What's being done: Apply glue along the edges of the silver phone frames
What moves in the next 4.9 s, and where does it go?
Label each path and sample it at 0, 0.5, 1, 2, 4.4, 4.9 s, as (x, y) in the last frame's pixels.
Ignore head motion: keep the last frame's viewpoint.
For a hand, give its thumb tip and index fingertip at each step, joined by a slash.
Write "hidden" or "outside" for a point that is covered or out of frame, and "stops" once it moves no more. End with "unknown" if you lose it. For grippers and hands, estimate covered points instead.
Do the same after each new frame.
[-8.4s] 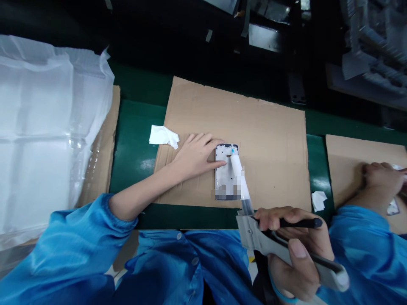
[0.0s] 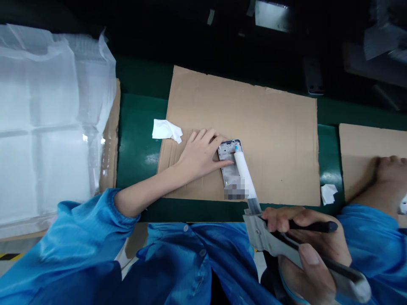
silver phone frame: (233, 169) (233, 169) (232, 170) (233, 170) (222, 54) (222, 54)
left hand: (233, 162)/(229, 145) (233, 162)/(228, 144) (232, 162)/(227, 144) (232, 163)/(227, 143) outside outside

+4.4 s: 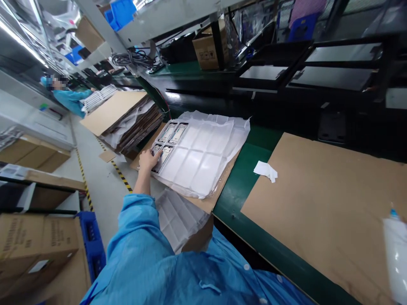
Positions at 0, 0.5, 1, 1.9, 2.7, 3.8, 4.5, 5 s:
silver phone frame: (156, 153) (170, 134) (324, 214) (346, 221) stops
left hand: (162, 150)/(153, 151) (176, 141)/(173, 141) (330, 209)/(342, 195) (344, 225)/(348, 189) (347, 224)/(357, 193) (345, 225)/(356, 192) (347, 224)/(356, 193) (348, 224)/(355, 193)

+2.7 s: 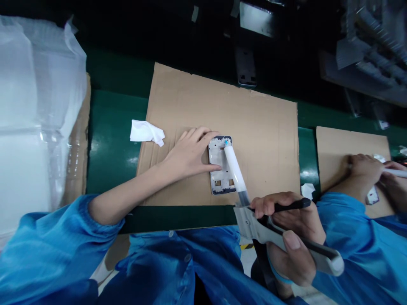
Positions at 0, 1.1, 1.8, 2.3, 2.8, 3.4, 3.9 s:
right hand: (288, 232)/(281, 207) (289, 230)/(286, 214) stops

